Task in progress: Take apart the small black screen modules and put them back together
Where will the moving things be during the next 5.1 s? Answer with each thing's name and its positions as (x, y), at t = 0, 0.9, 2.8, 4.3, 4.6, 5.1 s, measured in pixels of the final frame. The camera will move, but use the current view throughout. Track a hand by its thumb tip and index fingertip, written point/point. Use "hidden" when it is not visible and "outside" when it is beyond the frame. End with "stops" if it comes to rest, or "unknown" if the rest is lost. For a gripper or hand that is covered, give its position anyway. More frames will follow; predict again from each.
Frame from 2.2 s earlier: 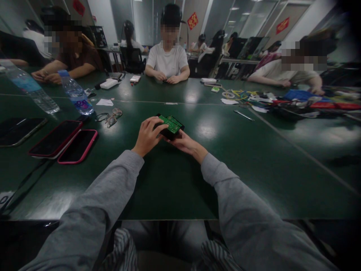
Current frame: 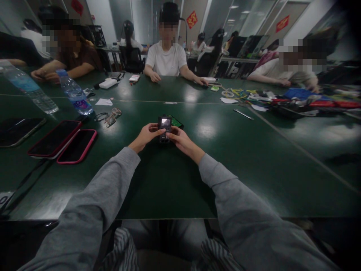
black plastic module casing: (165, 129) (164, 130) (148, 126) (152, 127) (150, 124) (150, 124)
black plastic module casing: (177, 124) (177, 124) (177, 124) (171, 125) stops
green circuit board with screen: (165, 128) (164, 129) (148, 125) hidden (150, 123) (150, 123)
green circuit board with screen: (177, 122) (177, 122) (177, 122) (171, 121) (169, 123) (168, 123)
left hand: (165, 130)/(160, 126) (164, 131)/(161, 129) (149, 123)/(147, 125) (153, 125)/(157, 123) (170, 136)/(174, 129) (169, 138)/(172, 127)
right hand: (167, 135)/(167, 127) (167, 135)/(168, 127) (149, 126)/(152, 123) (173, 132)/(173, 124) (172, 135)/(171, 127) (173, 128)/(175, 125)

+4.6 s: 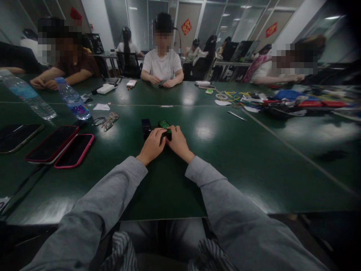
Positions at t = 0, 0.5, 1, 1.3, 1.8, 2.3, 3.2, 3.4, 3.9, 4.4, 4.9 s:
black plastic module casing: (146, 126) (146, 126) (146, 126) (146, 126) (146, 126) (146, 126) (146, 126) (146, 126) (145, 127) (146, 126) (131, 115)
black plastic module casing: (165, 129) (165, 127) (161, 126) (161, 131) (161, 129) (162, 130) (174, 127) (172, 125) stops
green circuit board with screen: (165, 126) (163, 126) (161, 126) (161, 130) (161, 127) (162, 129) (174, 127) (172, 124) stops
left hand: (165, 138)/(170, 132) (165, 140)/(167, 130) (163, 130)/(163, 127) (164, 133)/(162, 128) (164, 131)/(162, 131) (164, 132)/(162, 134) (136, 119)/(142, 125) (133, 119)/(137, 122) (151, 126)/(149, 122) (155, 134)/(148, 122) (138, 124)/(130, 110)
right hand: (168, 137)/(167, 130) (168, 130)/(170, 127) (170, 128)/(169, 129) (169, 128)/(167, 130) (167, 132)/(165, 127) (167, 132)/(167, 128) (177, 124)/(181, 126) (176, 122)/(178, 125) (173, 123)/(176, 122) (167, 132)/(173, 119) (168, 132)/(174, 119)

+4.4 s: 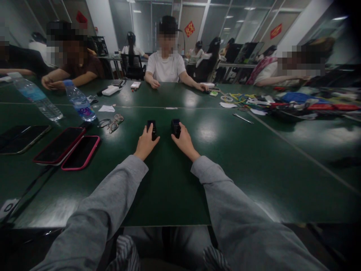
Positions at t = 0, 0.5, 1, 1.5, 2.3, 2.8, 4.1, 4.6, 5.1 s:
black plastic module casing: (152, 129) (137, 118) (142, 128) stops
black plastic module casing: (176, 128) (176, 128) (178, 127) (168, 126) (169, 130) stops
green circuit board with screen: (176, 126) (176, 126) hidden hidden (178, 126) stops
left hand: (161, 137)/(154, 124) (144, 126)/(136, 112) (147, 134)/(142, 122) (150, 136)/(153, 127) (137, 128)/(138, 121) (138, 127)/(135, 122) (135, 123)/(134, 121) (129, 119)/(131, 128) (130, 119)/(132, 128)
right hand: (173, 135)/(179, 122) (174, 135)/(179, 122) (176, 133)/(182, 121) (168, 135)/(172, 121) (177, 129)/(177, 122) (179, 131)/(179, 123) (195, 125)/(201, 116) (181, 133)/(182, 125) (176, 134)/(177, 122)

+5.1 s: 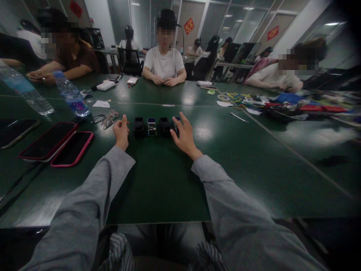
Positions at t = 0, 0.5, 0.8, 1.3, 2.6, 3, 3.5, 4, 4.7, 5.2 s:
green circuit board with screen: (177, 123) (177, 123) (178, 124) (178, 124) (178, 125) (175, 125) (177, 124) (178, 125) (230, 150) (284, 154)
right hand: (171, 131)/(173, 119) (173, 130)/(180, 116) (177, 127)/(179, 122) (176, 128)/(179, 125) (178, 134)/(181, 127) (175, 135)/(179, 127) (175, 133)/(179, 127) (176, 131)/(179, 127) (231, 157)/(234, 148) (275, 153)/(295, 138)

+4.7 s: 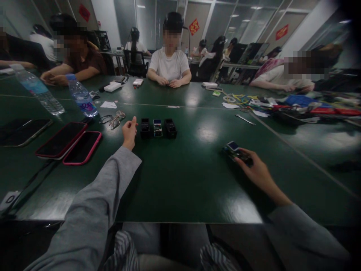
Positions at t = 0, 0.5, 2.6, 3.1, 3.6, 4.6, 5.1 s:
black plastic module casing: (170, 128) (170, 128) hidden (230, 149) (149, 152) stops
green circuit board with screen: (158, 128) (158, 128) (158, 128) (158, 128) (158, 128) (174, 137) (217, 145)
green circuit board with screen: (236, 153) (293, 158) hidden hidden (149, 150) stops
right hand: (237, 159)/(240, 150) (283, 157)/(305, 142) unknown

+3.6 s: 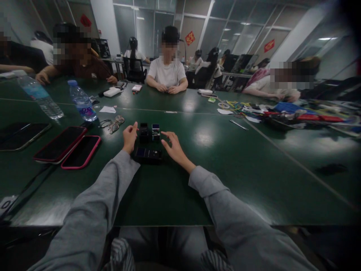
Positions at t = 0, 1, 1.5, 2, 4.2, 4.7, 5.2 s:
black plastic module casing: (144, 132) (144, 132) (144, 132) (144, 132) (281, 158) (201, 138) (150, 135)
green circuit board with screen: (156, 132) (172, 141) (213, 149) (278, 162) hidden (201, 138) (150, 135)
left hand: (136, 123)/(137, 131) (138, 122)/(138, 131) (139, 124)/(140, 128) (143, 130)/(142, 125) (150, 132)/(152, 130) (150, 131)/(152, 130) (150, 131)/(148, 126)
right hand: (162, 141)/(160, 133) (172, 147)/(175, 143) unknown

